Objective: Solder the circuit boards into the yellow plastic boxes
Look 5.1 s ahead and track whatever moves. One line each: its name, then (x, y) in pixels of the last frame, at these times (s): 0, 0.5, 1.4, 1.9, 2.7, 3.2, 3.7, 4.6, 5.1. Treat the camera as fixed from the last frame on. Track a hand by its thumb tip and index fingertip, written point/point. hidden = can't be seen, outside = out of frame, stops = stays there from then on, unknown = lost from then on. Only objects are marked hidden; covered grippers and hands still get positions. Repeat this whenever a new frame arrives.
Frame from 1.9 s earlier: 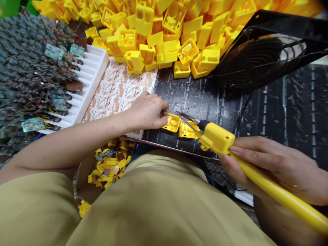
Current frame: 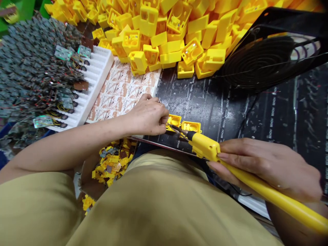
yellow soldering gun: (213, 153) (225, 152) hidden hidden (212, 119) (212, 118) (207, 121) (200, 119) (203, 118)
yellow plastic box: (191, 128) (191, 128) (191, 128) (191, 128) (187, 129) (187, 127) (189, 132) (187, 134) (185, 131)
yellow plastic box: hidden hidden hidden hidden hidden (165, 122) (172, 127) stops
yellow plastic box: hidden hidden hidden hidden hidden hidden hidden (151, 118) (153, 124)
left hand: (162, 125)/(159, 126) (162, 123)/(159, 125) (162, 122)/(159, 123) (151, 107)/(153, 107) (140, 73)/(142, 50) (161, 132)/(168, 107) (170, 132)/(180, 107) (151, 125)/(159, 102) (110, 56)/(103, 38)
right hand: (211, 159)/(218, 162) (229, 163)/(236, 155) unknown

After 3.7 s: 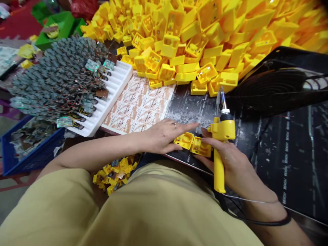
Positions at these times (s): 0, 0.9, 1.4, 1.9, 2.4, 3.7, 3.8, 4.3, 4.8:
yellow soldering gun: (221, 138) (214, 135) (218, 135) (230, 130) (228, 129) (227, 130) (226, 130) (228, 128) (229, 130)
bunch of circuit boards: hidden hidden hidden hidden (89, 18) (131, 92) (139, 99) stops
green circuit board with wires: hidden hidden hidden hidden hidden hidden hidden (92, 48) (141, 69)
left hand: (182, 145)/(194, 121) (162, 135)/(173, 115) (131, 70)/(127, 54) (117, 55)/(114, 54) (81, 14)/(91, 39) (120, 48)/(127, 43) (125, 55)/(131, 48) (96, 53)/(97, 43) (143, 77)/(142, 75)
right hand: (199, 155)/(202, 139) (189, 152)/(192, 134) (188, 150)/(198, 132) (198, 140)/(209, 127) (198, 139)/(208, 127) (199, 138)/(206, 129) (200, 138)/(206, 129) (199, 138)/(207, 129) (192, 145)/(203, 130)

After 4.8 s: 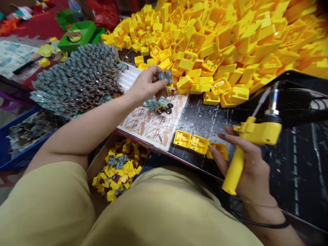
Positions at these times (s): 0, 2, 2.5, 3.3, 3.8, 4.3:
yellow soldering gun: (250, 139) (244, 144) (244, 160) (244, 183) (245, 182) (255, 177)
green circuit board with wires: (166, 77) hidden (172, 141) hidden hidden hidden
left hand: (167, 85)/(166, 82) (177, 140)/(177, 139) (183, 144)/(181, 145) (181, 146)/(180, 147) stops
right hand: (209, 151)/(224, 137) (209, 157)/(216, 149) unknown

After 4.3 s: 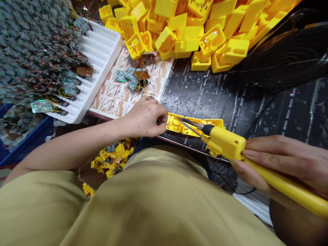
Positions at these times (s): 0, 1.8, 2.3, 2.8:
yellow soldering gun: (233, 149) (212, 150) (242, 134) (274, 116)
yellow plastic box: (175, 122) (175, 122) (175, 122) (163, 134)
left hand: (163, 124)/(160, 126) (164, 116)/(164, 117) (162, 114)/(162, 117) (157, 139)/(171, 129)
right hand: (234, 156)/(241, 150) (211, 164)/(223, 164) unknown

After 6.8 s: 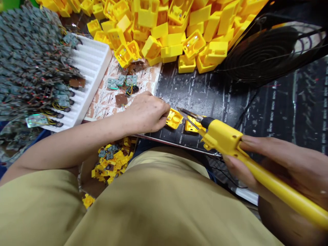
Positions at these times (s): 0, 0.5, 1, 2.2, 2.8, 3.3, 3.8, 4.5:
yellow soldering gun: (231, 143) (209, 152) (220, 150) (220, 144) (215, 142) (275, 115) (225, 109) (120, 96)
yellow plastic box: (174, 119) (174, 119) (174, 119) (174, 119) (174, 119) (175, 118) (165, 140) (120, 174)
left hand: (163, 116)/(159, 118) (163, 117)/(159, 118) (163, 117)/(160, 118) (167, 110)/(165, 111) (168, 109)/(164, 112) (168, 107)/(167, 103) (165, 149)/(174, 136) (113, 183)/(126, 180)
right hand: (225, 157)/(228, 143) (208, 163)/(209, 161) (223, 164)/(227, 159) (217, 154)/(225, 152) (215, 153)/(222, 153) (231, 138)/(243, 115) (197, 131)/(199, 115) (126, 109)/(113, 108)

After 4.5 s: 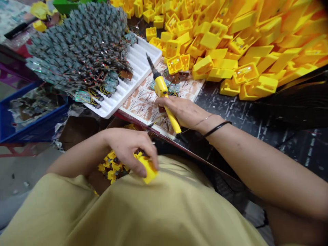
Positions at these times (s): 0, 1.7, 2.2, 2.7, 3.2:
yellow soldering gun: (164, 96) hidden (259, 166) (277, 173) (267, 167)
left hand: (147, 175)/(158, 176) (202, 125)/(197, 127) stops

